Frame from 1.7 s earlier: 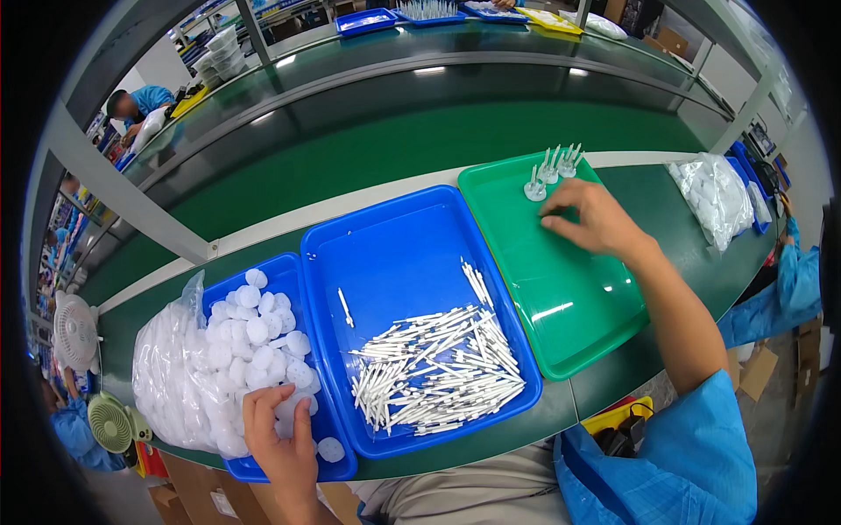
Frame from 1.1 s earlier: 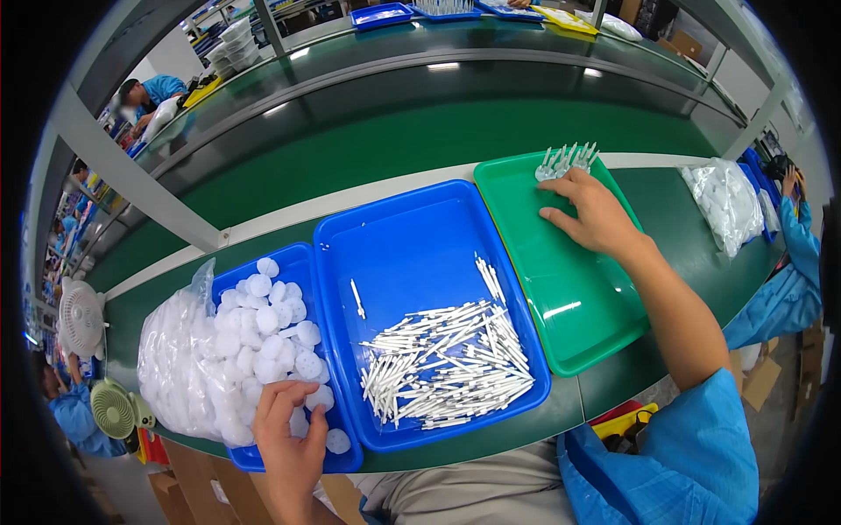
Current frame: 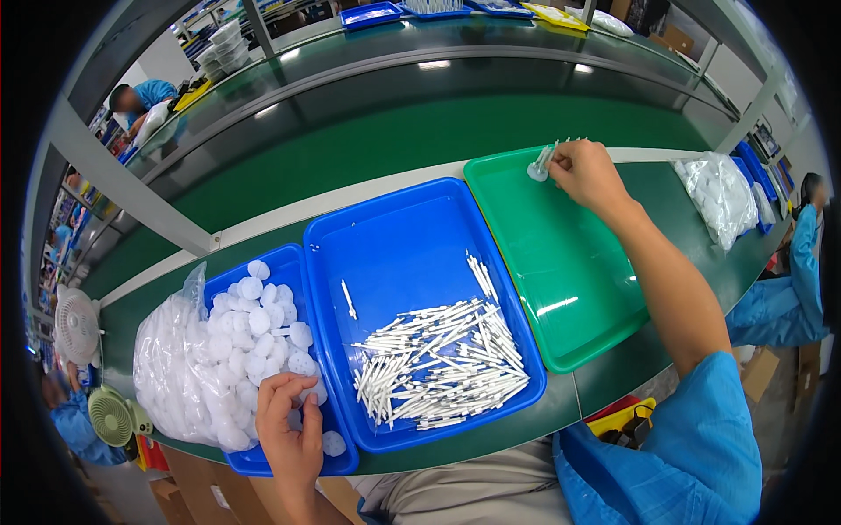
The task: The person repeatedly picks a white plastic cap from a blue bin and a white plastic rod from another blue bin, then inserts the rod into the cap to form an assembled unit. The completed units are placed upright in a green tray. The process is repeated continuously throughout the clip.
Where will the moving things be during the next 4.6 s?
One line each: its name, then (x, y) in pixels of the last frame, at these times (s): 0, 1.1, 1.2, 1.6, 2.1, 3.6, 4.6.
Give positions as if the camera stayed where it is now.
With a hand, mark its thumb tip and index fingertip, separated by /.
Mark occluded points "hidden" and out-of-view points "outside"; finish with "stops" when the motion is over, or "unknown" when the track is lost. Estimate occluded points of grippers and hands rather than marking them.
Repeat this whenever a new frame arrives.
round white plastic cap: hidden hidden hidden hidden (378, 368) (414, 385) (401, 386)
left hand: (309, 399)/(311, 384) (313, 400)/(309, 383) (315, 403)/(311, 387) (304, 402)/(300, 395) (373, 379)/(366, 354) (410, 398)/(400, 383) (405, 402)/(392, 380)
right hand: (553, 165)/(556, 168) (553, 152)/(549, 152) (552, 154)/(548, 151) (513, 284)/(513, 279) (455, 377)/(456, 365) (431, 398)/(432, 389) (422, 406)/(422, 391)

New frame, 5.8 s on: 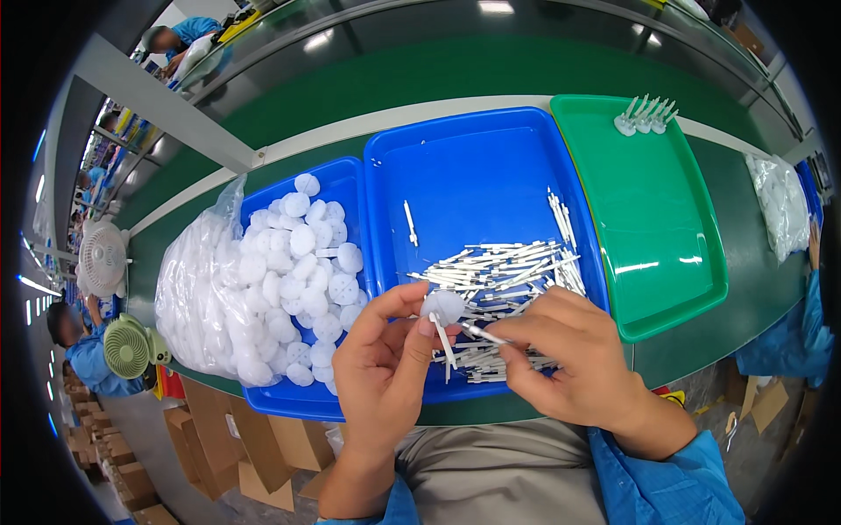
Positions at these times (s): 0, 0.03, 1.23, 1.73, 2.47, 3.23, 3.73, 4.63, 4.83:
round white plastic cap: (443, 307) (443, 307) (470, 331) (466, 329) (447, 315) (460, 314) (465, 325) (466, 332) (465, 334)
white plastic rod: (444, 341) (444, 341) (487, 373) (474, 368) (452, 359) (470, 356) hidden hidden hidden
white plastic rod: (489, 336) (489, 332) (483, 339) (482, 341) (461, 355) hidden hidden hidden hidden
white plastic rod: hidden hidden hidden hidden hidden (488, 327) (483, 336) (481, 343) (480, 347)
left hand: (429, 323)/(424, 286) (429, 324)/(424, 286) (464, 346)/(457, 330) (466, 351)/(458, 319) (433, 330)/(428, 315) (442, 333)/(442, 302) (458, 344)/(452, 322) (457, 352)/(451, 332) (461, 356)/(455, 325)
right hand: (510, 352)/(496, 329) (512, 351)/(497, 328) (484, 349)/(494, 343) (486, 349)/(487, 333) (509, 337)/(512, 323) (496, 340)/(503, 328) (487, 349)/(497, 340) (484, 354)/(487, 340) (484, 355)/(484, 335)

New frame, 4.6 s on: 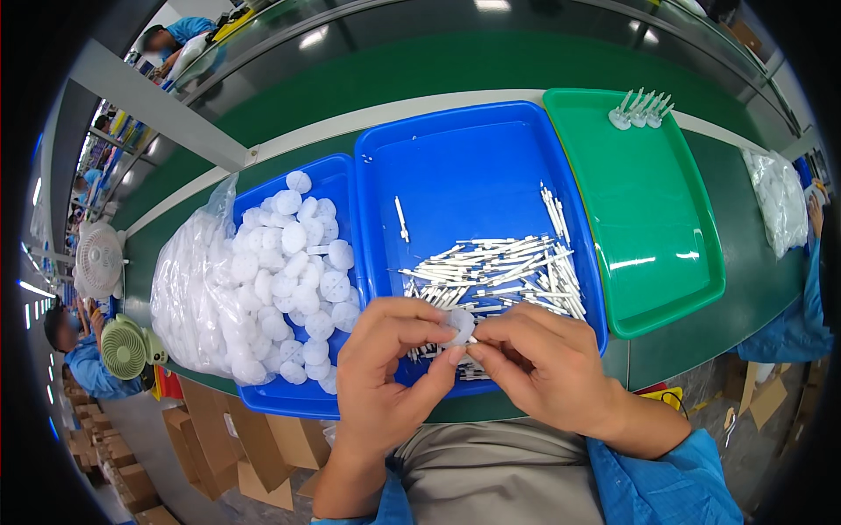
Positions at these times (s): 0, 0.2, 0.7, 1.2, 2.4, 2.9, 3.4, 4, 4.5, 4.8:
round white plastic cap: (459, 328) (454, 331) (456, 333) (461, 330) (439, 313) (442, 313) (439, 313) (447, 324) (449, 334) (454, 335)
white plastic rod: hidden hidden hidden hidden (438, 350) (462, 346) (453, 351) (463, 354) (471, 373) (472, 374)
white plastic rod: (473, 340) (473, 343) hidden hidden (455, 353) hidden hidden hidden hidden hidden
white plastic rod: hidden hidden hidden hidden (467, 321) (478, 328) (473, 334) (471, 332) (467, 340) (467, 339)
left hand: (449, 349)/(443, 329) (453, 352)/(447, 321) (461, 354)/(451, 314) (464, 352)/(450, 328) (420, 322)/(418, 288) (432, 332)/(430, 304) (427, 332)/(428, 309) (435, 342)/(436, 320) (445, 344)/(438, 327) (448, 342)/(439, 331)
right hand: (477, 351)/(479, 336) (477, 352)/(476, 331) (477, 359)/(478, 343) (477, 361)/(481, 342) (486, 338)/(492, 324) (490, 345)/(487, 325) (483, 346)/(483, 330) (478, 349)/(485, 337) (477, 356)/(481, 344) (475, 349)/(474, 340)

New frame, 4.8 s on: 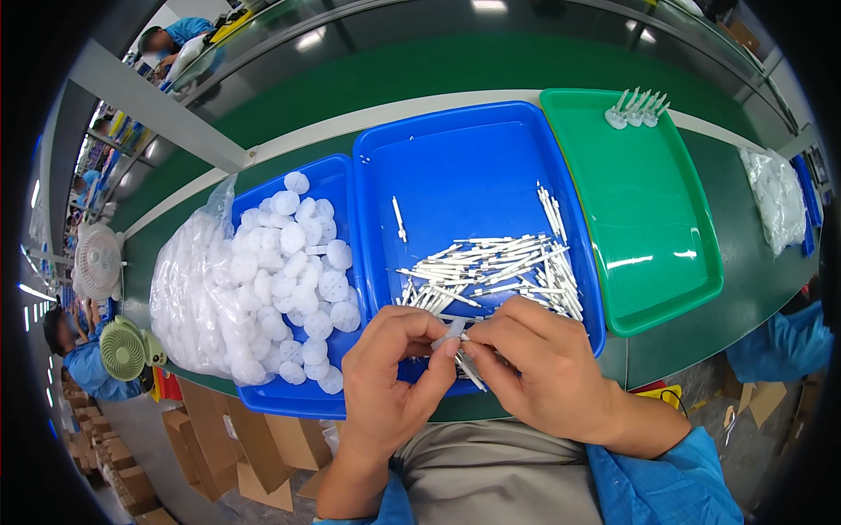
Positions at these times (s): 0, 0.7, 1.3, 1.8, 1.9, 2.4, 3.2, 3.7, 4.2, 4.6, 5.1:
round white plastic cap: (452, 332) (453, 332) (511, 225) (596, 117) stops
round white plastic cap: hidden hidden hidden hidden hidden (425, 307) (451, 317) (453, 326) (455, 321) (453, 328) (445, 319)
white plastic rod: hidden hidden hidden hidden hidden hidden (470, 323) (470, 334) (470, 332) (470, 341) (464, 343)
left hand: (446, 341)/(438, 329) (447, 354)/(448, 311) (434, 336)/(399, 292) (324, 321)/(320, 302) (320, 314)/(314, 299) (423, 320)/(396, 280) (452, 336)/(442, 310) (447, 335)/(439, 320) (452, 344)/(439, 319) (454, 352)/(450, 318) (444, 347)/(437, 321)
right hand: (473, 347)/(473, 338) (475, 352)/(476, 337) (522, 242)/(514, 201) (617, 125)/(621, 93) (577, 197)/(573, 173) (508, 327)/(511, 314) (482, 338)/(488, 325) (475, 353)/(486, 339) (472, 344)/(480, 328) (472, 354)/(476, 333) (471, 368)/(484, 351)

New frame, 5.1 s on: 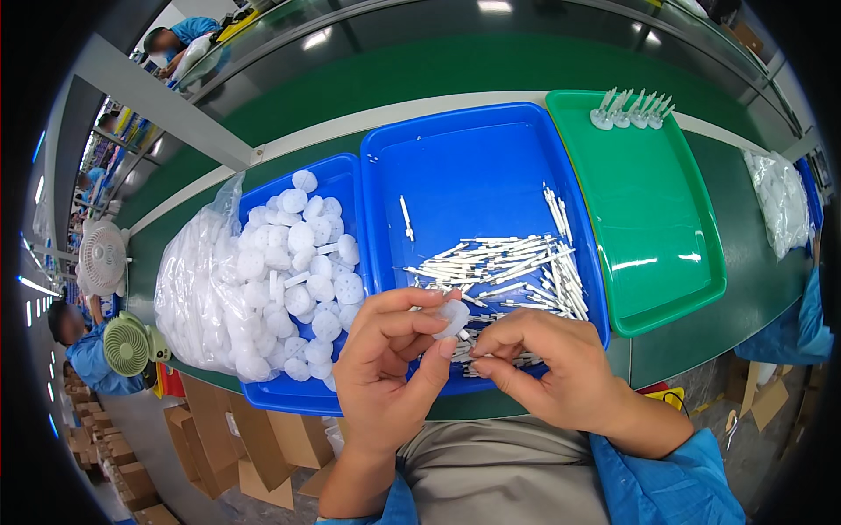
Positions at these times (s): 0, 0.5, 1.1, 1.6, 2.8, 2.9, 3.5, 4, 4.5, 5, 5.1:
round white plastic cap: (451, 318) (461, 327) (430, 308) (454, 311) (463, 328) (463, 326) (458, 328) (461, 327) (445, 311) stops
white plastic rod: (469, 341) (476, 340) (443, 342) (458, 346) (483, 372) (481, 369) hidden hidden (444, 360) (449, 353) (450, 353)
white plastic rod: hidden hidden (513, 321) (483, 327) (479, 333) (476, 331) hidden hidden (457, 353) hidden hidden
left hand: (449, 345)/(443, 320) (457, 349)/(451, 327) (416, 319)/(405, 295) (437, 325)/(434, 298) (461, 340)/(452, 325) (460, 341)/(451, 325) (450, 356)/(448, 320) (457, 346)/(448, 326) (431, 329)/(436, 304) (431, 325)/(429, 291) (431, 325)/(429, 291)
right hand: (475, 366)/(489, 350) (482, 357)/(496, 339) (514, 334)/(514, 319) (492, 344)/(494, 324) (487, 345)/(491, 336) (483, 343)/(490, 337) (478, 353)/(477, 333) (475, 358)/(479, 337) (508, 339)/(506, 317) (496, 342)/(492, 323) (497, 344)/(492, 325)

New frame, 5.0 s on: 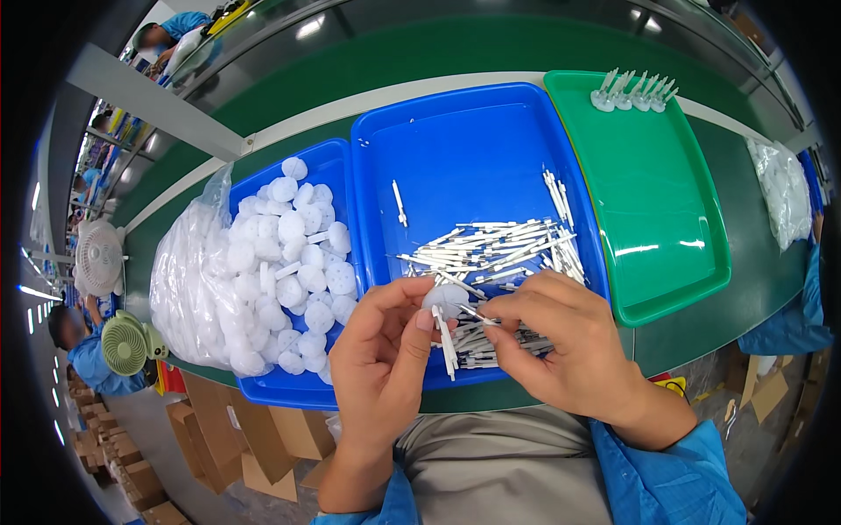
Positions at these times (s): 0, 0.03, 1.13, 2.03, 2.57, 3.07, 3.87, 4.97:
round white plastic cap: (445, 301) (445, 301) (455, 313) (455, 323) (453, 325) (454, 326) (431, 299) (450, 311)
white plastic rod: (445, 344) (446, 344) (477, 357) (475, 367) hidden hidden (435, 349) (445, 355)
white plastic rod: (478, 316) (478, 316) (475, 323) (469, 328) hidden hidden (445, 343) (469, 359)
left hand: (426, 315)/(424, 279) (426, 315)/(424, 280) (453, 338)/(445, 309) (452, 330)/(443, 321) (449, 349)/(442, 314) (452, 351)/(446, 320) (416, 316)/(419, 292) (431, 325)/(430, 292)
right hand: (494, 332)/(490, 312) (495, 334)/(490, 315) (478, 342)/(483, 327) (476, 340)/(487, 342) (477, 346)/(473, 327) (475, 353)/(474, 333) (500, 326)/(501, 309) (484, 331)/(496, 317)

